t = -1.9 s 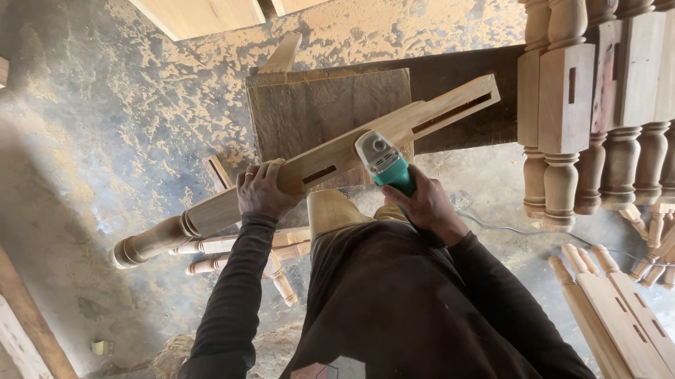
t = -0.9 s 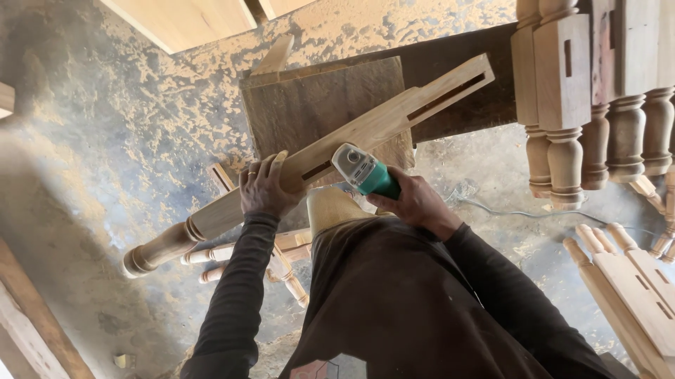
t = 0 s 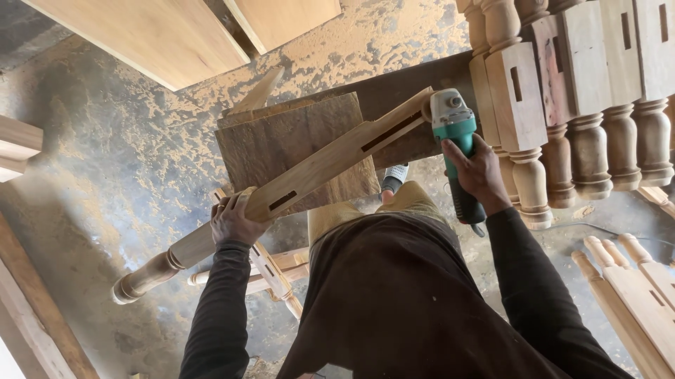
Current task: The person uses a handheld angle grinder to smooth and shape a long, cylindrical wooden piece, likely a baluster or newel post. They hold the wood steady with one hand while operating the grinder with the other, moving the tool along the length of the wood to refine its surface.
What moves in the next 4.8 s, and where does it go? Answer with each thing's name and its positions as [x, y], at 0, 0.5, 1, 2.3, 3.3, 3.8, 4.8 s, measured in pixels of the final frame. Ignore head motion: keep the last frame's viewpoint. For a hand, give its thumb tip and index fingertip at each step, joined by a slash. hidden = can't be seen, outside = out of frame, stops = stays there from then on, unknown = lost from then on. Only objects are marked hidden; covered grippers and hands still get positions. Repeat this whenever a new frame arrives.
green angle grinder: [457, 151] [444, 148] [456, 146] [459, 150] [481, 156] [476, 153] [451, 149]
right hand: [444, 144]/[450, 146] [430, 153]/[440, 142] [444, 136]/[450, 139] [443, 148]/[451, 146] [470, 146]/[475, 150] [462, 145]/[468, 147] [440, 145]/[447, 144]

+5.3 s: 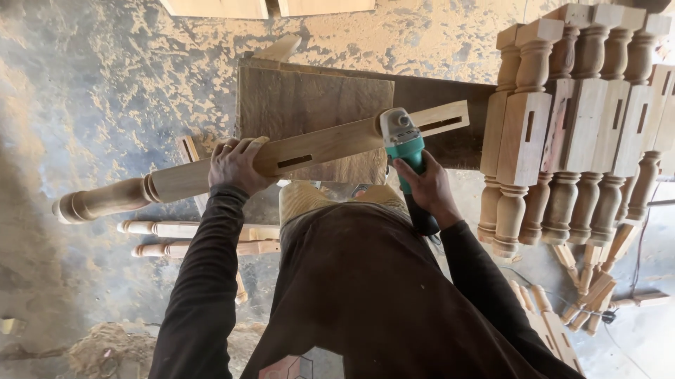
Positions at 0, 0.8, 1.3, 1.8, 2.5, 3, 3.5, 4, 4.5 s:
long turned wooden post with slots: [267, 160] [272, 160] [258, 161] [254, 164] [239, 162] [230, 164] [223, 167] [237, 159] [248, 151]
green angle grinder: [408, 165] [464, 163] [433, 167] [385, 174] [297, 187] [228, 202] [180, 213] [215, 214] [283, 202]
left hand: [282, 177]/[263, 139] [275, 180]/[257, 143] [268, 184]/[250, 134] [191, 212]/[155, 176] [144, 207]/[86, 185] [150, 202]/[82, 183] [144, 202]/[79, 183] [144, 198]/[78, 181] [222, 202]/[187, 162]
right hand: [397, 162]/[404, 158] [453, 156]/[456, 156] [421, 158]/[426, 158] [372, 166]/[380, 165] [282, 184]/[299, 181] [209, 207]/[233, 191] [159, 226]/[186, 202] [197, 228]/[222, 207] [267, 207]/[286, 192]

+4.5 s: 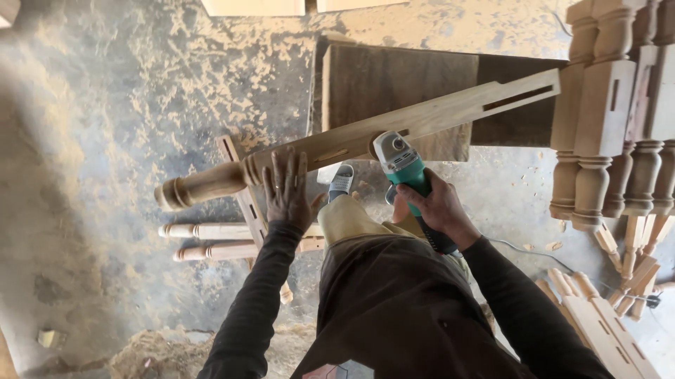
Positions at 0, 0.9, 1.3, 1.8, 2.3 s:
long turned wooden post with slots: [359, 139] [362, 133] [374, 145] [366, 124] [368, 108]
green angle grinder: [411, 184] [583, 133] [615, 163] [621, 174] [579, 167]
left hand: [327, 195]/[300, 153] [353, 152]/[356, 125] [363, 162]/[368, 125] [374, 148]/[358, 119] [376, 128]/[362, 84]
right hand: [399, 189]/[407, 176] [578, 123]/[568, 124] [635, 148]/[606, 150] [622, 170]/[609, 164] [598, 153]/[565, 147]

